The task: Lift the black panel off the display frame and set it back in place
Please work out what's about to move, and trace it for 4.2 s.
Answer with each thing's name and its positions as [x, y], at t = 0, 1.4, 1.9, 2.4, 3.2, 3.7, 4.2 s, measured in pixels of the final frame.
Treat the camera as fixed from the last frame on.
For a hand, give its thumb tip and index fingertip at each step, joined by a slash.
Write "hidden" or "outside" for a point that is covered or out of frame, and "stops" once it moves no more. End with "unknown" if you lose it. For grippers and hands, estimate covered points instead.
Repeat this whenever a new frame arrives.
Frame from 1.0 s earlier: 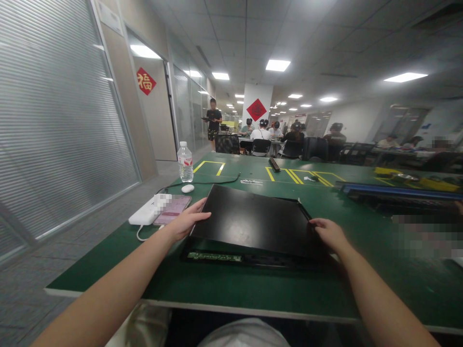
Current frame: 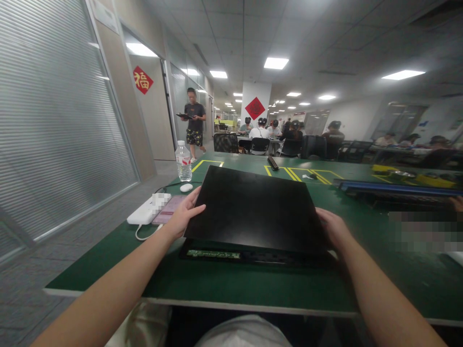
flat black display panel: [255, 207] hidden hidden hidden [328, 210] hidden hidden
left hand: [209, 205]/[206, 184] [213, 228]/[215, 214] [213, 229]/[216, 219] stops

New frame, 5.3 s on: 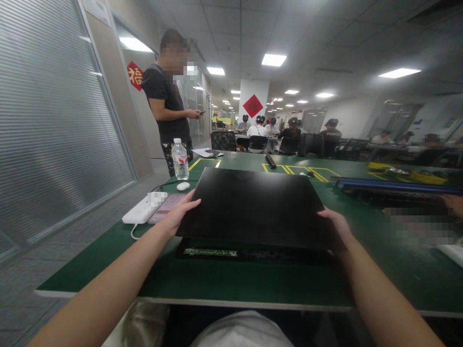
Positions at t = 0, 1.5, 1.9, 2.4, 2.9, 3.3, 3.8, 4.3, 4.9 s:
flat black display panel: [258, 205] [246, 205] [248, 211] [249, 213] stops
left hand: [203, 201]/[204, 187] [197, 198]/[196, 188] [203, 209]/[199, 196] [204, 211]/[199, 199] [210, 215]/[202, 203] [208, 213]/[204, 203] [206, 218]/[207, 203] stops
right hand: [317, 214]/[310, 203] [321, 205]/[312, 203] [324, 206]/[314, 207] [325, 205]/[312, 207] [325, 206]/[315, 209] [319, 207]/[313, 209] [316, 209]/[311, 210] [313, 210]/[310, 211] [312, 213]/[310, 213]

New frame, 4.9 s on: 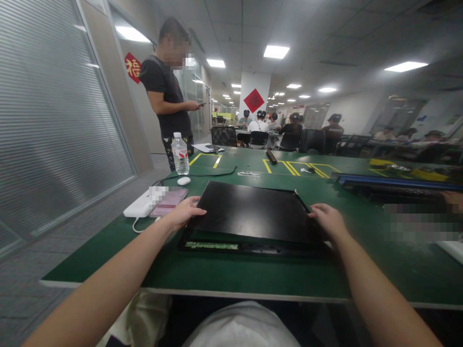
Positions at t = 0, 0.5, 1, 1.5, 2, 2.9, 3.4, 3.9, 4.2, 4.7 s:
left hand: [209, 214]/[206, 199] [209, 214]/[206, 199] [209, 213]/[208, 198] [208, 206]/[208, 196] [208, 205]/[207, 196] [206, 216]/[205, 210] [205, 215]/[205, 210] [207, 218]/[209, 204] [207, 228]/[214, 217] [202, 240]/[215, 217]

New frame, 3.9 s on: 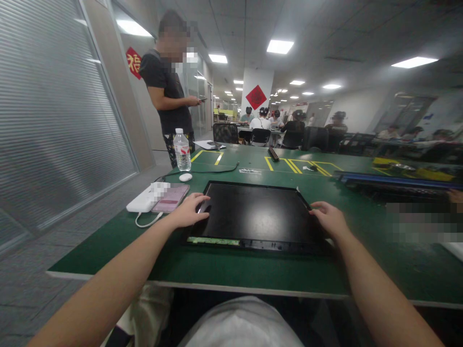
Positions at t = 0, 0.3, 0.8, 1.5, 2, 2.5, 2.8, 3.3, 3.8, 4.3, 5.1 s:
left hand: [209, 214]/[210, 200] [209, 224]/[215, 213] [203, 236]/[217, 213] [204, 234]/[221, 216] [204, 234]/[221, 217] [201, 208]/[209, 205] [197, 209]/[210, 206] [197, 209]/[210, 205] [197, 209]/[210, 205] [196, 207]/[207, 200] [197, 206]/[209, 195]

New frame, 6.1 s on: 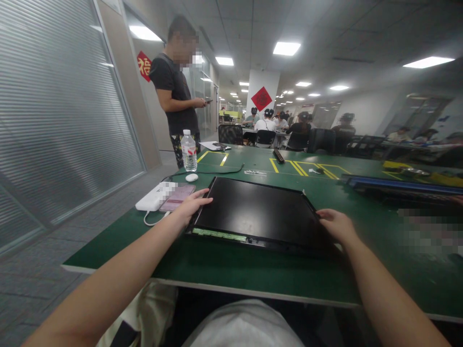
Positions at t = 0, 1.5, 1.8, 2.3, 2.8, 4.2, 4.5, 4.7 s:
left hand: [214, 200]/[209, 190] [216, 204]/[214, 193] [216, 203]/[214, 194] [217, 200]/[216, 191] [216, 196]/[216, 182] [214, 207]/[217, 202] [211, 210]/[218, 205] [211, 211]/[218, 206]
right hand: [321, 221]/[316, 215] [321, 221]/[317, 215] [321, 221]/[317, 215] [320, 219]/[315, 215] [317, 211]/[314, 213] unknown

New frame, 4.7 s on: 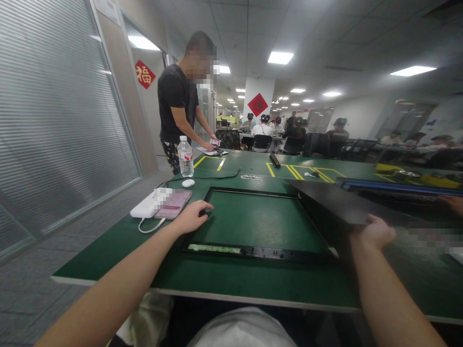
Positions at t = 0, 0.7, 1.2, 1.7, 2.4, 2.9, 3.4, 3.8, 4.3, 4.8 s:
flat black display panel: hidden [333, 207] [328, 204] [328, 205] [328, 203] [325, 199] [290, 196] [275, 206] [260, 205] [249, 201]
left hand: [207, 217]/[215, 211] [207, 218]/[215, 213] [208, 218]/[215, 214] [209, 218]/[216, 214] [208, 218]/[216, 215] [211, 214]/[217, 209] [209, 197]/[209, 194] [210, 204]/[212, 199] [205, 199]/[210, 190] [199, 194]/[203, 183]

